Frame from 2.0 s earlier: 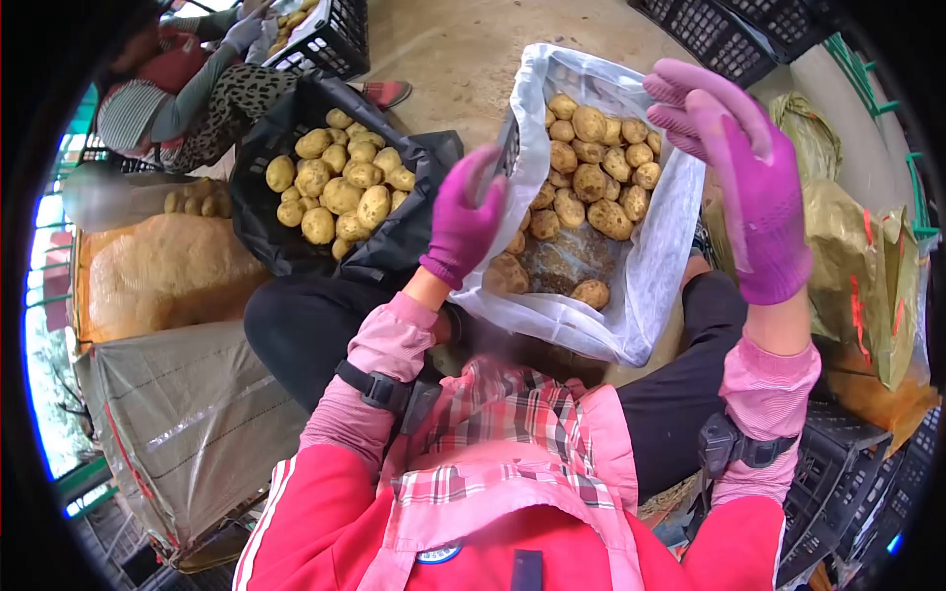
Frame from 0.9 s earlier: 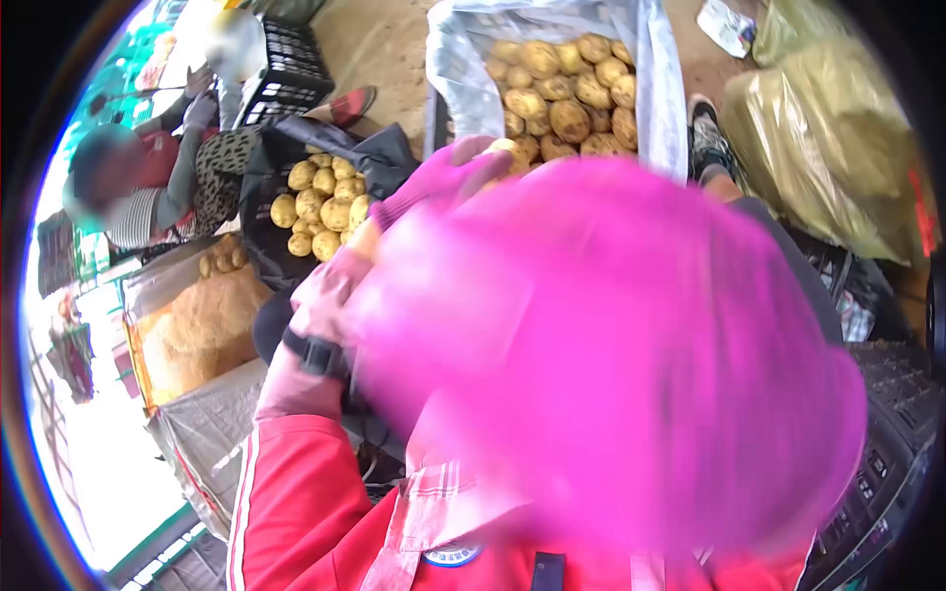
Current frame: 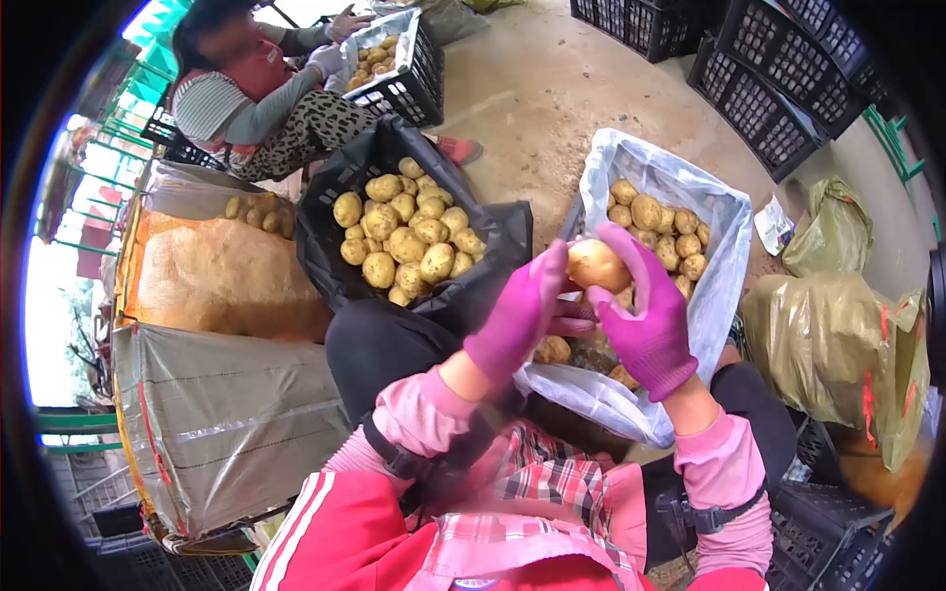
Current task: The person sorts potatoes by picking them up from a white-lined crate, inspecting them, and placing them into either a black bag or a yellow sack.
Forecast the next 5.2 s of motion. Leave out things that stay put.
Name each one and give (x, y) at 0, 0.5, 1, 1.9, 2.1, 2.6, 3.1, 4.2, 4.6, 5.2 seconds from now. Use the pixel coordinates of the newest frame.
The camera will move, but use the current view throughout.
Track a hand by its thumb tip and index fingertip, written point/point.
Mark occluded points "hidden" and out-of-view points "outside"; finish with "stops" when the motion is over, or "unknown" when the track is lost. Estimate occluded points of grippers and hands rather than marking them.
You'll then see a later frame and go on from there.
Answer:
round yellow potato: (596, 266) (598, 275) (440, 217) hidden hidden hidden hidden hidden hidden hidden
large muddy potato: hidden hidden (581, 341) hidden hidden (630, 299) (595, 300) (618, 295) (631, 304) (627, 310)
left hand: (561, 246)/(588, 254) (566, 255)/(589, 233) (438, 224)/(448, 214) (601, 348)/(598, 327) (613, 344)/(605, 326) (614, 291)/(628, 280) (593, 282)/(604, 265) (641, 327)/(612, 238) (635, 340)/(623, 247) (628, 344)/(628, 267)
right hand: (598, 292)/(605, 232) (607, 289)/(623, 229) (620, 268)/(619, 238) (796, 330)/(798, 297) (777, 311)/(776, 281) (608, 341)/(656, 251) (593, 297)/(606, 248) (636, 276)/(623, 248) (625, 294)/(636, 253) (652, 272)/(639, 261)

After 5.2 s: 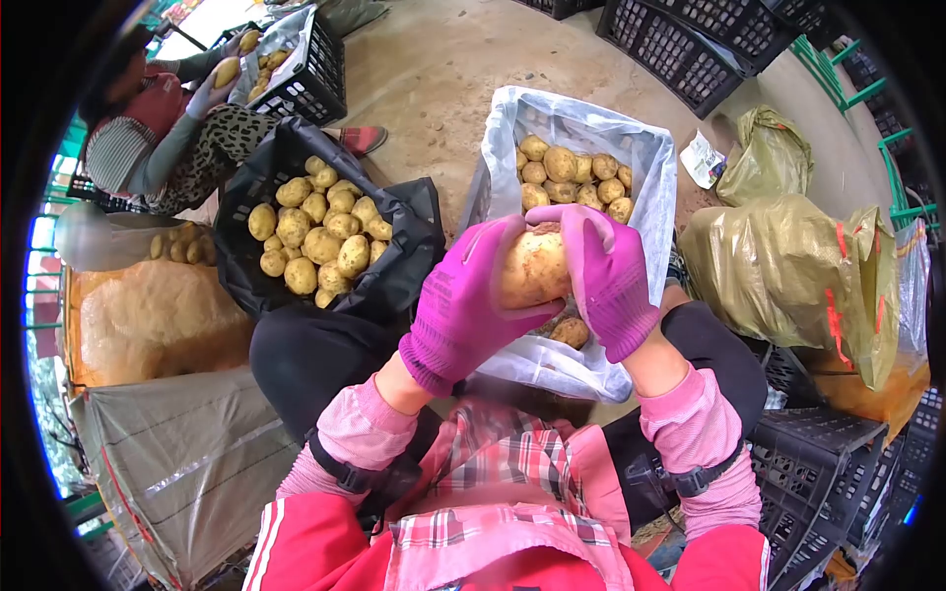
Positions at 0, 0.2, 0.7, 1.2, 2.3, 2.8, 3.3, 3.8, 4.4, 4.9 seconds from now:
large muddy potato: (534, 266) (532, 263) (515, 273) (506, 256) (504, 251) (506, 268) (515, 272) (513, 256) (509, 278) (496, 255)
left hand: (545, 302)/(525, 219) (539, 297)/(521, 211) (496, 244)/(489, 220) (470, 222)/(481, 215) (474, 218)/(486, 202) (469, 231)/(491, 212) (481, 224)/(502, 208) (534, 296)/(502, 199) (518, 309)/(513, 229) (511, 299)/(490, 208)
right hand: (551, 219)/(539, 210) (537, 231)/(530, 216) (501, 273)/(512, 222) (514, 249)/(528, 195) (550, 233)/(521, 222) (548, 296)/(529, 229) (558, 274)/(541, 238) (504, 276)/(522, 200) (519, 293)/(516, 232) (527, 262)/(527, 205)

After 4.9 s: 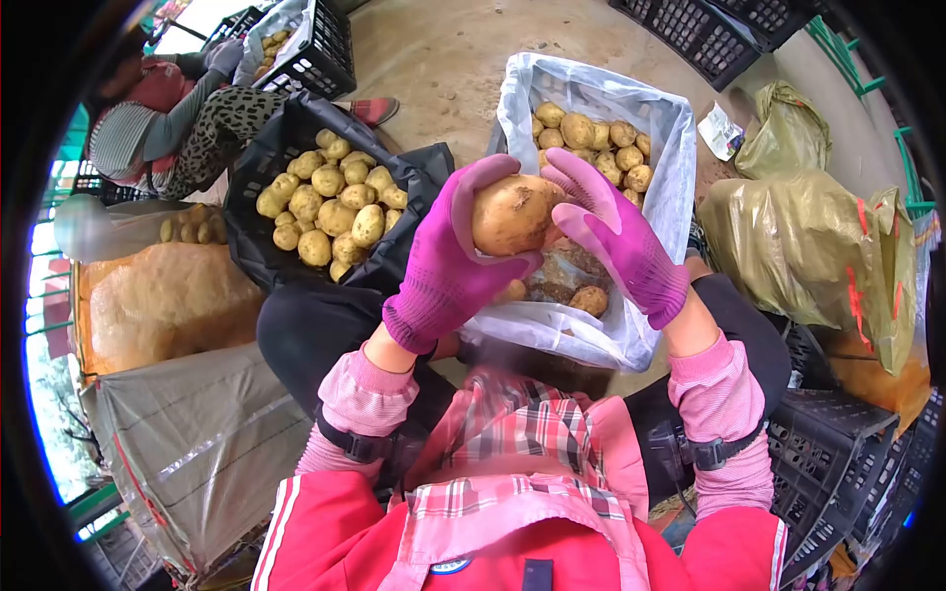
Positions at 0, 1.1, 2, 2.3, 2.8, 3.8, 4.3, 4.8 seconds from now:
large muddy potato: (517, 214) (506, 228) (510, 224) (488, 239) (446, 221) hidden hidden hidden
left hand: (533, 260)/(510, 166) (475, 190)/(492, 183) (488, 214)/(489, 178) (460, 200)/(475, 198) (392, 201)/(425, 196) (526, 235)/(513, 225) (531, 228)/(519, 208) (570, 274)/(555, 169)
right hand: (550, 221)/(548, 164) (519, 220)/(520, 174) (515, 279)/(522, 155) (498, 286)/(486, 181) (499, 190)/(491, 174) (764, 234)/(755, 179) (712, 227)/(715, 173) (567, 254)/(573, 176)

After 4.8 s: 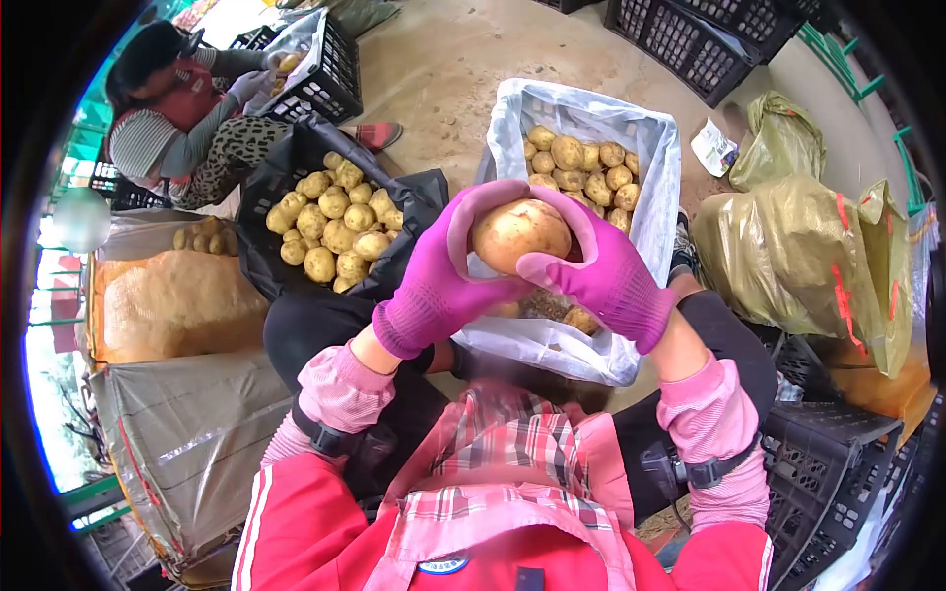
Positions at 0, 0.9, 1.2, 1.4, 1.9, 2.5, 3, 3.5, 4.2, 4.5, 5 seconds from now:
speckled yellow potato: (520, 235) (514, 238) (517, 234) (533, 237) (544, 219) (373, 207) (371, 245) stops
left hand: (531, 282)/(517, 187) (499, 226)/(488, 189) (462, 196)/(486, 178) (487, 208)/(511, 195) (477, 192)/(522, 203) (349, 219)/(373, 208) (562, 235)/(538, 217) (552, 233)/(522, 224) (534, 248)/(505, 183) (543, 240)/(539, 190) (486, 218)/(514, 192)
right hand: (524, 262)/(538, 193) (492, 246)/(505, 189) (495, 258)/(515, 188) (498, 272)/(522, 190) (512, 257)/(536, 173) (516, 213)/(518, 171) (717, 188)/(705, 147) (679, 218)/(680, 166) (469, 257)/(459, 204) (520, 199)/(514, 162) (480, 242)/(468, 193)

